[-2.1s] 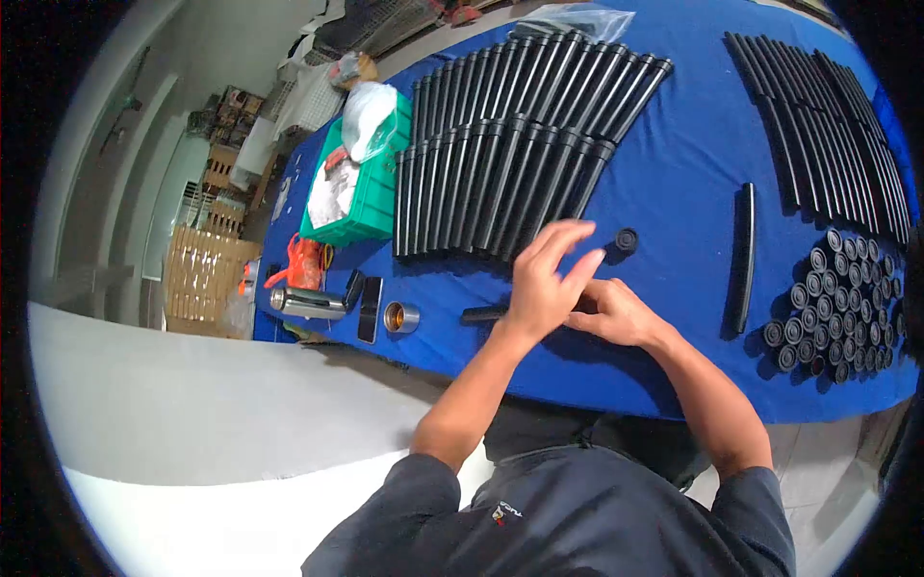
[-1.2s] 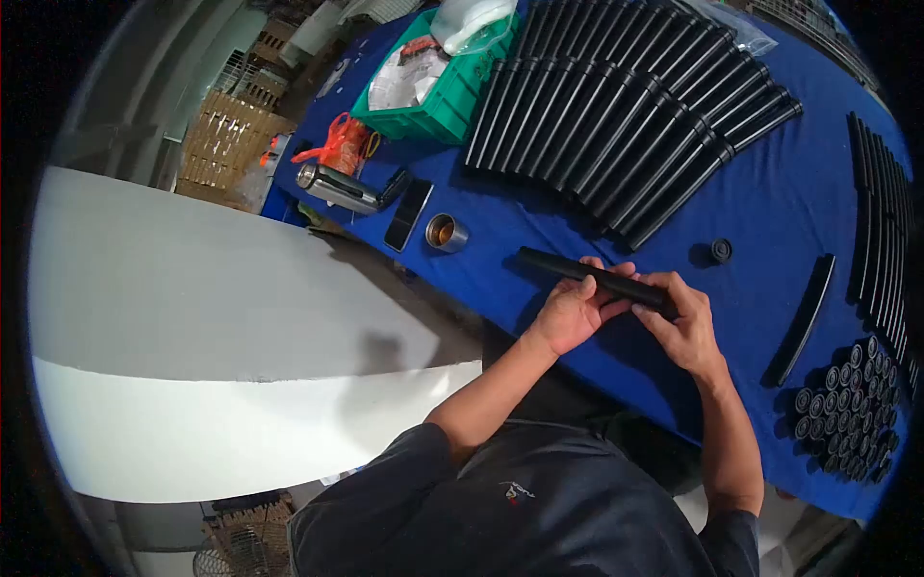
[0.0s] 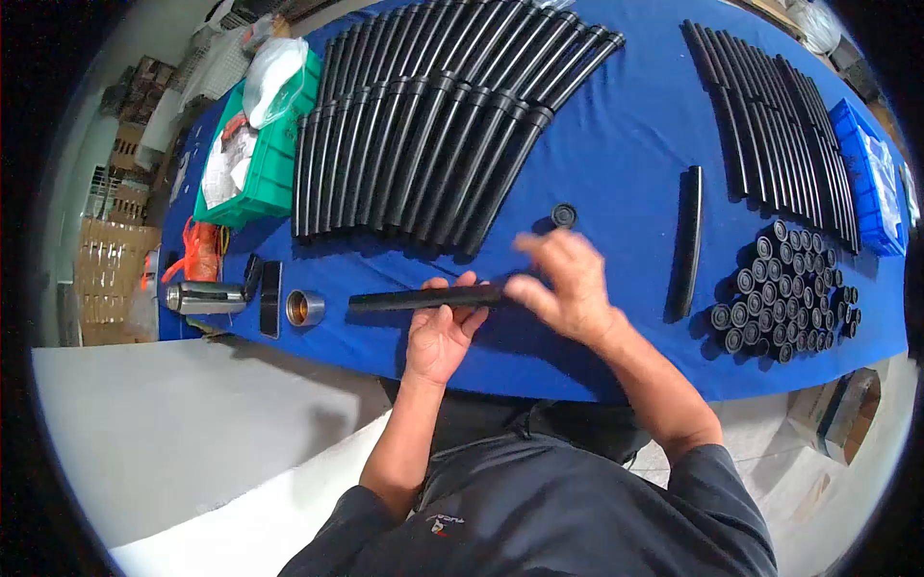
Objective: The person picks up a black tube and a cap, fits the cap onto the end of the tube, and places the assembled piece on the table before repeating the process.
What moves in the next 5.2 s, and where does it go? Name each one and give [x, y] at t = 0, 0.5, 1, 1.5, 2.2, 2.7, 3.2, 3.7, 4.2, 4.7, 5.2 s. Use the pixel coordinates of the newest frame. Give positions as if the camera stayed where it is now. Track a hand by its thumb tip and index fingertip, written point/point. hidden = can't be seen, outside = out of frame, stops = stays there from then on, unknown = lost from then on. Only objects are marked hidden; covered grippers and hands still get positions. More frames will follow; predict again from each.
black plastic tube: [430, 297] [414, 297] [409, 300] [405, 300] [430, 289] [440, 287] stops
round black cap: [564, 215] [554, 217] [501, 284] [496, 289] [521, 282] [512, 286] stops
left hand: [445, 308]/[440, 280] [412, 307]/[426, 282] [442, 302]/[430, 282] [442, 301]/[431, 282] [417, 295]/[420, 270] [417, 296]/[424, 270] [415, 300]/[419, 278] [415, 298]/[420, 274] [415, 301]/[421, 276] [417, 299]/[420, 276] [423, 297]/[424, 275]
right hand: [510, 286]/[522, 247] [561, 243]/[548, 206] [496, 304]/[490, 273] [492, 308]/[487, 274] [495, 302]/[498, 278] [495, 307]/[497, 276] [497, 301]/[502, 285] [497, 299]/[503, 277] stops

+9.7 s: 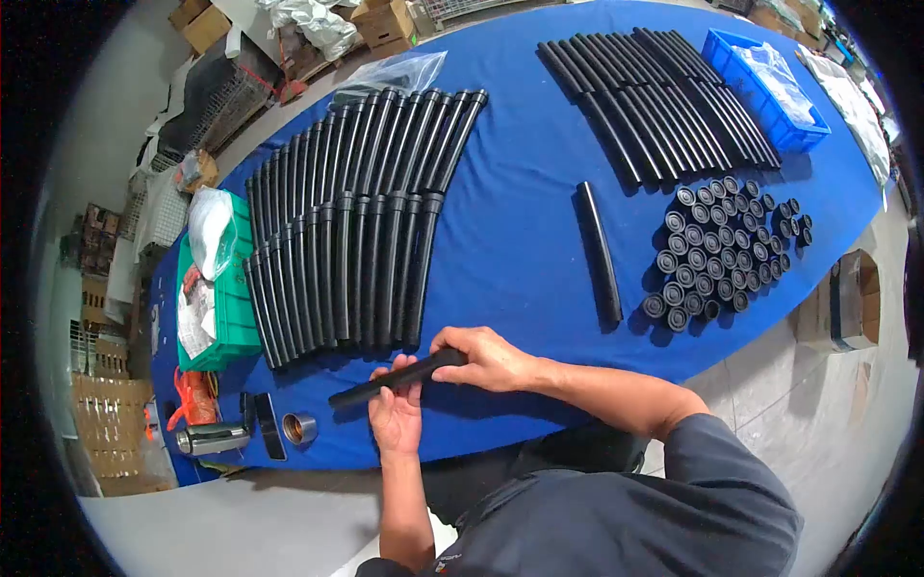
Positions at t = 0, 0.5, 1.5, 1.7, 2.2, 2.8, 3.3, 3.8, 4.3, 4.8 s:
black plastic tube: [394, 379] [396, 380] [398, 378] [406, 379] [438, 329] [490, 134] [482, 129] [480, 132] [475, 147] [475, 147]
round black cap: [452, 356] [453, 355] [459, 344] [464, 328] [459, 268] [505, 102] stops
left hand: [387, 389]/[382, 369] [387, 390]/[382, 372] [391, 392]/[383, 372] [411, 405]/[390, 372] [442, 398]/[417, 352] [484, 163]/[475, 138] [474, 159]/[464, 131] [477, 161]/[464, 127] [597, 158]/[595, 133] [620, 170]/[633, 165]
right hand: [439, 375]/[439, 353] [439, 371]/[439, 353] [437, 362]/[437, 348] [445, 346]/[445, 337] [459, 288]/[449, 289] [450, 355]/[451, 340] [449, 355]/[451, 340] [451, 355]/[452, 341] [447, 352]/[441, 336] [453, 345]/[439, 337]

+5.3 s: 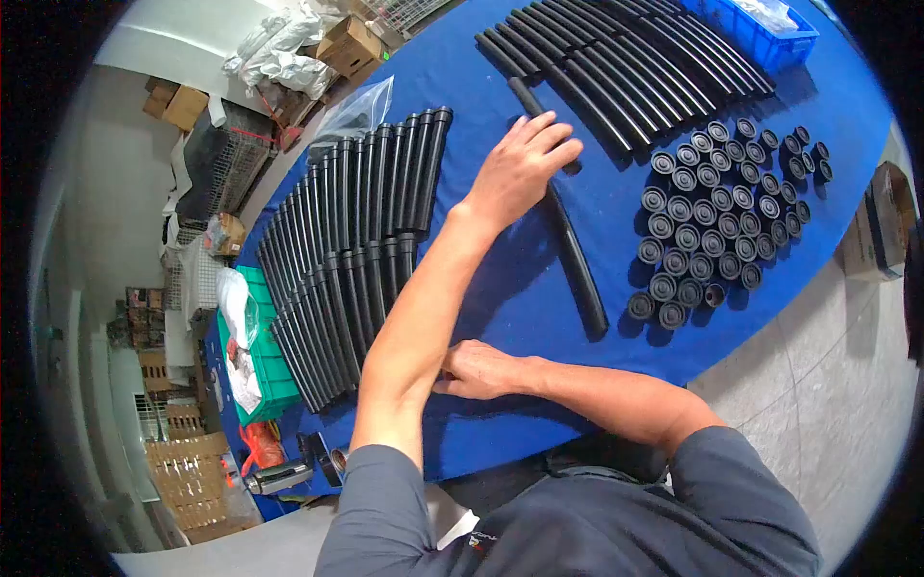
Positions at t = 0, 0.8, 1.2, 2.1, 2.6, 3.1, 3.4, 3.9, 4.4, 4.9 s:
black plastic tube: [546, 125] [558, 265] [559, 260] [559, 260] [548, 266] [439, 356] [431, 412] [430, 412] [388, 425] [412, 422]
left hand: [546, 159]/[575, 144] [558, 326]/[583, 318] [641, 328]/[639, 303] [545, 293]/[563, 282] [560, 300]/[559, 297] [470, 371]/[465, 345] [425, 427]/[417, 403] [437, 424]/[426, 402] [368, 429]/[368, 416] [398, 429]/[411, 423]
right hand: [438, 388]/[436, 372] [443, 398]/[433, 379] [444, 393]/[433, 381] [436, 392]/[425, 380] [437, 392]/[426, 378] [443, 379]/[434, 370] [457, 407]/[406, 388] [448, 424]/[417, 410] [426, 406]/[413, 398] [440, 420]/[403, 405]

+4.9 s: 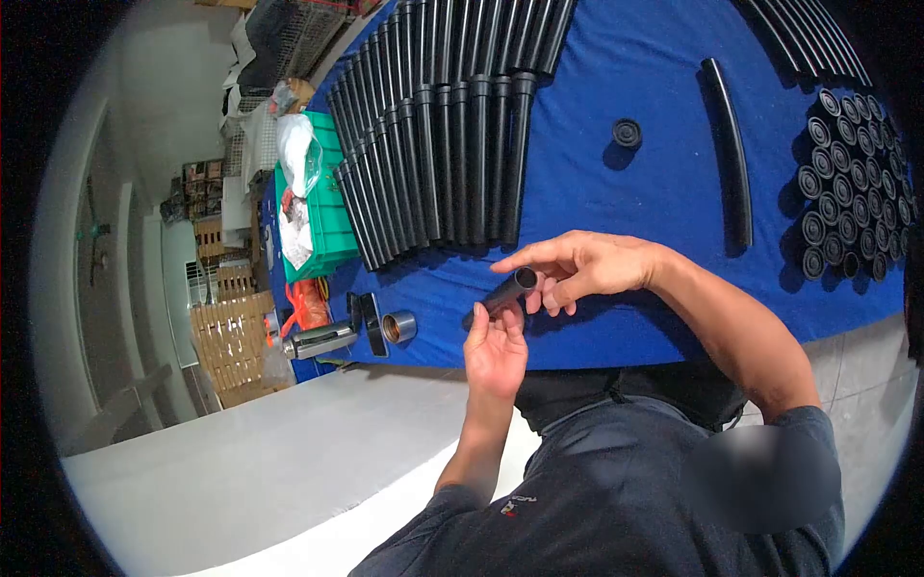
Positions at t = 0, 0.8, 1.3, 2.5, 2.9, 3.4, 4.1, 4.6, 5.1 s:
black plastic tube: [500, 299] [514, 308] [514, 304] [461, 295] [466, 296] [459, 297] [473, 290] stops
round black cap: [627, 133] [627, 133] [627, 133] [568, 214] [544, 256] [533, 263] [551, 257] [551, 261] [550, 265]
left hand: [473, 303]/[491, 298] [484, 315]/[515, 306] [493, 318]/[512, 299] [481, 292]/[480, 269] [486, 290]/[479, 268] [487, 290]/[482, 270] [469, 297]/[466, 260] [469, 298]/[469, 279] [468, 298]/[471, 278]
right hand: [542, 302]/[495, 274] [547, 322]/[509, 302] [547, 324]/[508, 301] [558, 238]/[551, 206] [539, 279]/[529, 253] [531, 283]/[520, 255] [532, 287]/[531, 261] [532, 285]/[532, 263] [534, 291]/[536, 269]

